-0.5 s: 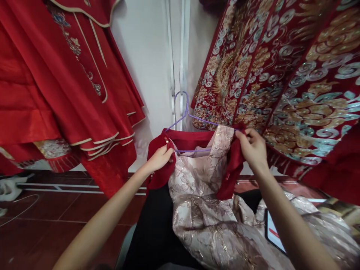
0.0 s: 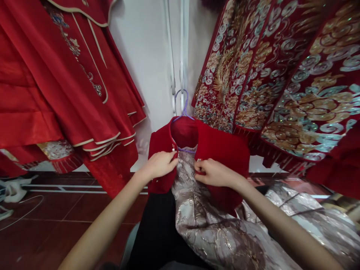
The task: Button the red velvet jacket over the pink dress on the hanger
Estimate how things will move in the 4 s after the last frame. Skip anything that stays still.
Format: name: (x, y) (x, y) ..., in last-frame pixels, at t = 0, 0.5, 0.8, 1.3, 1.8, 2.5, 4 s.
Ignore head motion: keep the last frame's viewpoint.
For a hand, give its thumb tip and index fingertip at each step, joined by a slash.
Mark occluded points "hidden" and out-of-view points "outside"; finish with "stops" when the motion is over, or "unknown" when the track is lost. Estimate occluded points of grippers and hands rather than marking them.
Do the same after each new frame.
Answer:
red velvet jacket: (202, 150) (202, 152) (202, 154) (199, 157) (197, 163) stops
left hand: (177, 160)/(174, 164) (181, 160)/(181, 163) (168, 155)/(162, 162) (187, 158)/(179, 153) (187, 158)/(186, 147) (188, 151)/(188, 147) (190, 148)/(191, 146)
right hand: (198, 175)/(204, 174) (179, 179)/(188, 175) (174, 170)/(178, 173) (203, 158)/(198, 146) (193, 149)/(190, 145) (191, 149)/(191, 144) (190, 146)/(194, 139)

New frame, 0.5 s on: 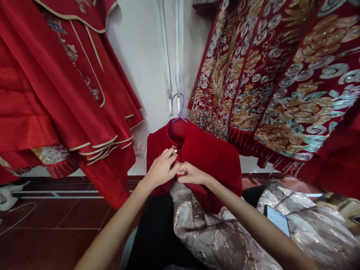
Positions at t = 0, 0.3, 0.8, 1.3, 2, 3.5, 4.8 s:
red velvet jacket: (198, 154) (198, 155) (195, 159) (193, 165) (193, 165) (194, 164) (194, 156)
left hand: (178, 162)/(178, 165) (165, 157)/(159, 164) (184, 160)/(176, 155) (184, 160)/(182, 149) (185, 153)/(185, 149) (186, 150)/(188, 148) (186, 161)/(188, 158)
right hand: (176, 181)/(185, 176) (171, 172)/(175, 175) (199, 160)/(194, 148) (190, 151)/(187, 147) (187, 151)/(188, 146) (186, 148)/(191, 141) (194, 169)/(196, 163)

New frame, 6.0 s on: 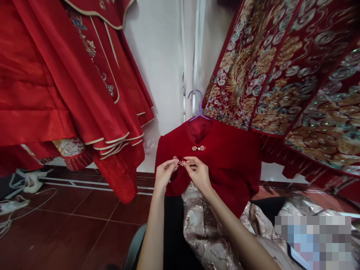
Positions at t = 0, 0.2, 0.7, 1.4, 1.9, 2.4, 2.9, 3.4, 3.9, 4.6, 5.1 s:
left hand: (178, 162)/(177, 160) (181, 167)/(178, 161) (179, 164)/(177, 161) (168, 168)/(170, 165) (172, 185)/(172, 182) (179, 194)/(182, 188) (180, 193)/(181, 187) (180, 189)/(180, 186) (180, 187)/(179, 185) (175, 188)/(178, 184) (182, 188)/(181, 187)
right hand: (185, 163)/(184, 159) (185, 163)/(183, 159) (184, 163)/(182, 162) (190, 166)/(187, 165) (196, 189)/(196, 185) (192, 192)/(194, 189) (185, 185)/(184, 185) (184, 185)/(183, 184) (184, 184)/(183, 184) (192, 183)/(190, 182) (186, 186)/(186, 185)

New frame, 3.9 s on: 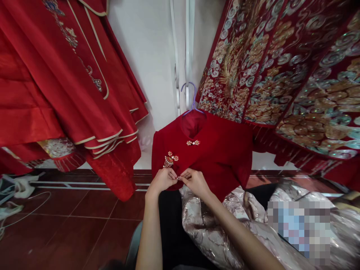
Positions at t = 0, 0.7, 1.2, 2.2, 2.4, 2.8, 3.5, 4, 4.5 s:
red velvet jacket: (202, 156) (203, 155) (202, 154) (202, 155) (202, 155) (202, 155) (202, 155) (207, 155) (209, 152)
left hand: (178, 181)/(177, 180) (173, 182)/(175, 178) (179, 182)/(178, 181) (182, 182)/(179, 181) (177, 164)/(175, 164) (171, 158)/(174, 159) (176, 159)/(176, 158) (194, 151)/(194, 143) (198, 146)/(197, 145)
right hand: (181, 178)/(180, 178) (189, 176)/(187, 175) (184, 180)/(183, 179) (182, 181)/(182, 179) (187, 185)/(187, 183) (194, 189)/(193, 186) (195, 190)/(193, 188) (219, 195)/(218, 191) (241, 187)/(239, 185)

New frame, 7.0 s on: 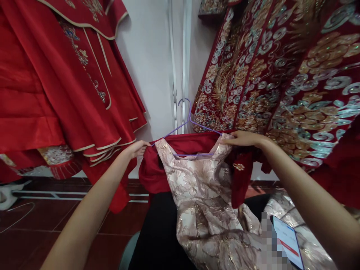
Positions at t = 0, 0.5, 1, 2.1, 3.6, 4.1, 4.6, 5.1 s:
red velvet jacket: (192, 145) (159, 182) stops
left hand: (152, 147)/(152, 149) (164, 140)/(165, 144) (156, 155)/(159, 157) (168, 146)/(171, 151) (165, 149)/(166, 151) (153, 153)/(152, 154) stops

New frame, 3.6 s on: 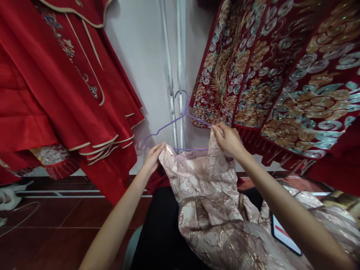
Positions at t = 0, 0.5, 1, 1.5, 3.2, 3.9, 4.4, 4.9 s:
red velvet jacket: (159, 180) (159, 180) (159, 180) (159, 180) hidden (157, 175) (159, 166) (191, 140)
left hand: (163, 144)/(164, 146) (152, 149)/(150, 150) stops
right hand: (213, 127)/(212, 129) (219, 122)/(219, 122) stops

